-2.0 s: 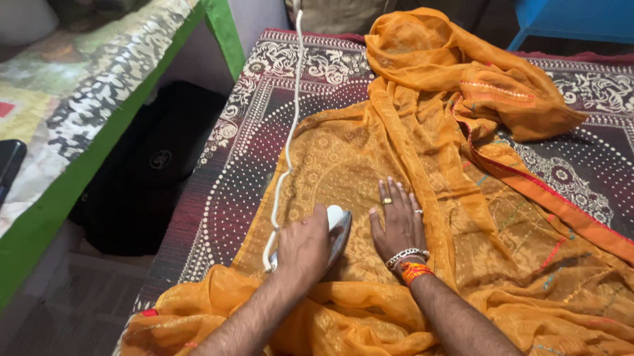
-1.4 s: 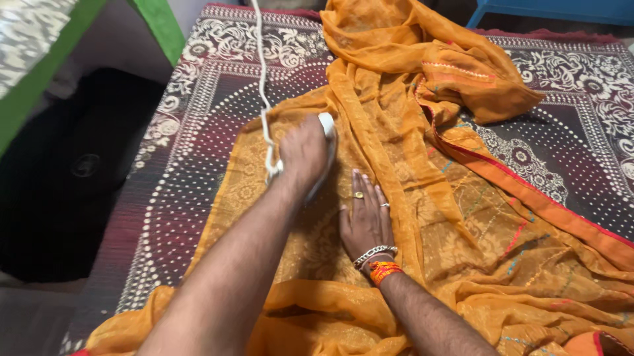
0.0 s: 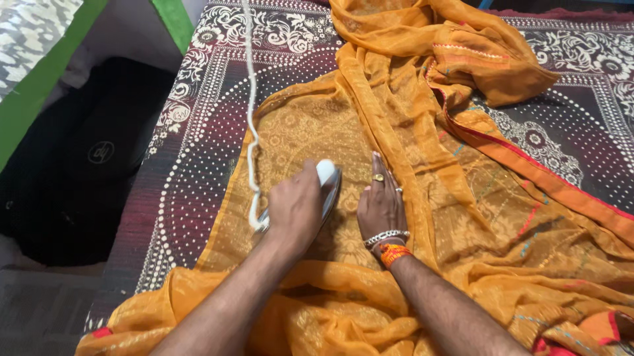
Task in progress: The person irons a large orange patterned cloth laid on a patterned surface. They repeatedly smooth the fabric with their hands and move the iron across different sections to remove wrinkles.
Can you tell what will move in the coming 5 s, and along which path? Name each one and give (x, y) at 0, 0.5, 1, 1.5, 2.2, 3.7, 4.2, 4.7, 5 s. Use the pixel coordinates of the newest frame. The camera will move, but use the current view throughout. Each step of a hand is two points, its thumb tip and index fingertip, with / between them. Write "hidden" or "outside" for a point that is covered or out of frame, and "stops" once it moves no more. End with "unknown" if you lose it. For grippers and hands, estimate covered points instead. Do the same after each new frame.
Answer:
white and steel corded iron: (314, 200) (269, 155) (279, 183) (237, 169) (310, 147) (264, 209) (223, 185) (142, 159) (120, 154)
large orange patterned cloth: (421, 188) (421, 188) (421, 188) (421, 188) (421, 188) (410, 192) (393, 203) (347, 201) (339, 185)
left hand: (319, 183)/(310, 177) (278, 135)/(264, 123) (285, 171)/(271, 159) (249, 150)/(228, 144) (324, 127)/(309, 126) (275, 198)/(256, 207) (231, 174)/(217, 194) (156, 154)/(151, 186) (140, 163)/(138, 194)
right hand: (368, 189)/(379, 153) (359, 188)/(367, 159) (346, 191)/(363, 156) (347, 191)/(365, 157) (352, 190)/(368, 157) (358, 188)/(368, 173) (362, 185)/(365, 171) (212, 205)/(220, 176) (158, 227)/(160, 192)

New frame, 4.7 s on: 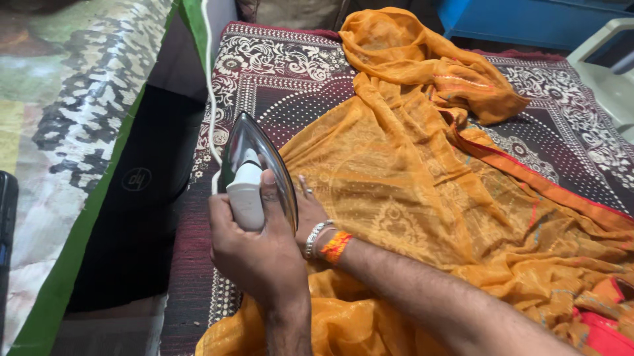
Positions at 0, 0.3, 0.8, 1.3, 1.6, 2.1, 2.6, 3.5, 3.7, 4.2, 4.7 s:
white and steel corded iron: (253, 178) (238, 173) (271, 176) (304, 191) (308, 194) (299, 207) (250, 187) (293, 195) (324, 194) (348, 226) (342, 164)
large orange patterned cloth: (411, 208) (412, 195) (420, 208) (422, 204) (410, 198) (414, 202) (404, 199) (419, 210) (423, 201) (418, 187) (418, 187)
left hand: (271, 172)/(255, 204) (265, 181)/(248, 212) (296, 180)/(273, 206) (321, 186)/(297, 194) (323, 187)/(301, 199) (311, 193)/(290, 203) (270, 184)/(255, 215) (315, 189)/(291, 202) (344, 194)/(315, 198) (359, 220)/(336, 210) (349, 140)/(342, 140)
right hand: (262, 226)/(261, 197) (220, 251)/(212, 216) (311, 282)/(318, 243) (369, 200)/(385, 170) (403, 205)/(432, 190) (392, 217)/(414, 189) (267, 189)/(273, 162) (350, 221)/(379, 188) (373, 199)/(394, 168) (387, 203)/(410, 175) (379, 213)/(397, 180)

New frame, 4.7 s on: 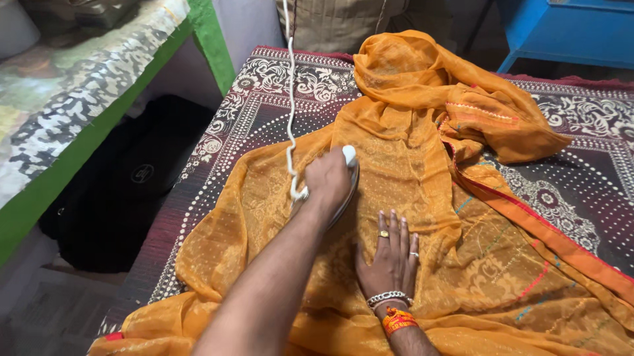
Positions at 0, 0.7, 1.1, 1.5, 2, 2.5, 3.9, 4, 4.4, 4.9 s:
white and steel corded iron: (337, 186) (306, 209) (298, 193) (278, 229) (282, 218) (269, 192) (303, 251) (303, 262) (341, 173) (310, 261)
left hand: (347, 163)/(340, 162) (314, 194)/(304, 187) (306, 175)/(295, 169) (288, 212)/(273, 204) (291, 200)/(279, 195) (282, 175)/(270, 172) (315, 233)/(303, 228) (316, 240)/(302, 235) (349, 149)/(343, 150) (326, 243)/(311, 239)
right hand: (357, 242)/(384, 211) (355, 241)/(383, 210) (356, 242)/(383, 211) (358, 240)/(387, 211) (361, 240)/(393, 213) (362, 241)/(394, 214) (360, 238)/(393, 212) (361, 237)/(393, 211) (365, 242)/(394, 217) (378, 235)/(398, 211)

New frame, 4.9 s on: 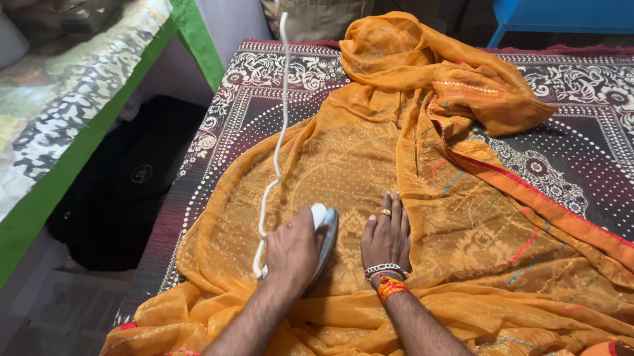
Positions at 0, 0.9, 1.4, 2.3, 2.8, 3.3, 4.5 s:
white and steel corded iron: (309, 244) (322, 261) (356, 162) (316, 173) (314, 192) (307, 210) (305, 178)
left hand: (323, 226)/(308, 224) (335, 248)/(323, 243) (361, 139)/(357, 140) (321, 149)/(312, 149) (317, 170)/(313, 172) (315, 193)/(309, 190) (314, 159)/(303, 155)

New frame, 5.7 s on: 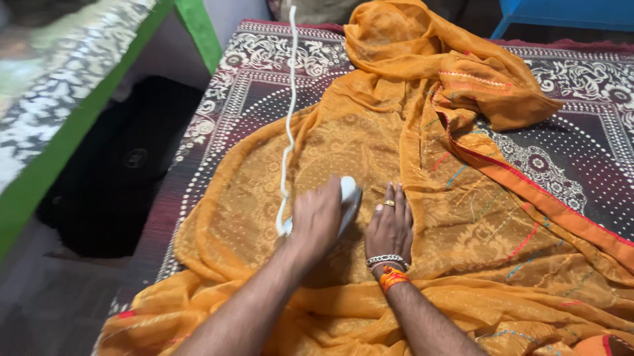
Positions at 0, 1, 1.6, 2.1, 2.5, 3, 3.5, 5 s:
white and steel corded iron: (333, 211) (243, 183) (165, 162) (169, 162) (192, 175) (242, 180) (263, 194) (292, 226)
large orange patterned cloth: (416, 198) (413, 215) (381, 205) (390, 206) (397, 213) (402, 209) (406, 213) (414, 196)
left hand: (347, 199)/(335, 194) (249, 178)/(233, 191) (175, 165)/(168, 189) (182, 170)/(176, 191) (203, 176)/(197, 192) (250, 178)/(238, 177) (273, 185)/(252, 180) (315, 209)/(297, 204)
right hand: (380, 208)/(393, 183) (374, 205)/(401, 178) (228, 204)/(241, 168) (268, 197)/(277, 175) (288, 283)/(277, 267) (353, 217)/(373, 188) (390, 245)/(432, 231) (363, 222)/(392, 187)

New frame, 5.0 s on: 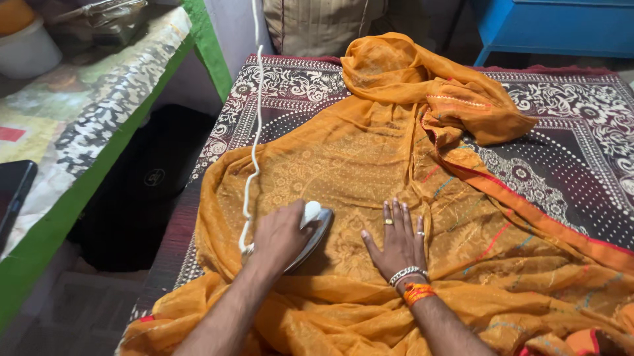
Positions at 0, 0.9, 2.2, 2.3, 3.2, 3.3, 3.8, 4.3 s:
white and steel corded iron: (298, 236) (326, 236) (330, 228) (328, 246) (315, 239) (319, 230) (348, 177) (335, 184)
left hand: (319, 220)/(302, 216) (331, 218)/(324, 216) (339, 213)/(332, 211) (345, 232)/(331, 229) (324, 225)/(311, 219) (328, 213)/(319, 212) (353, 157)/(348, 158) (343, 166)/(334, 164)

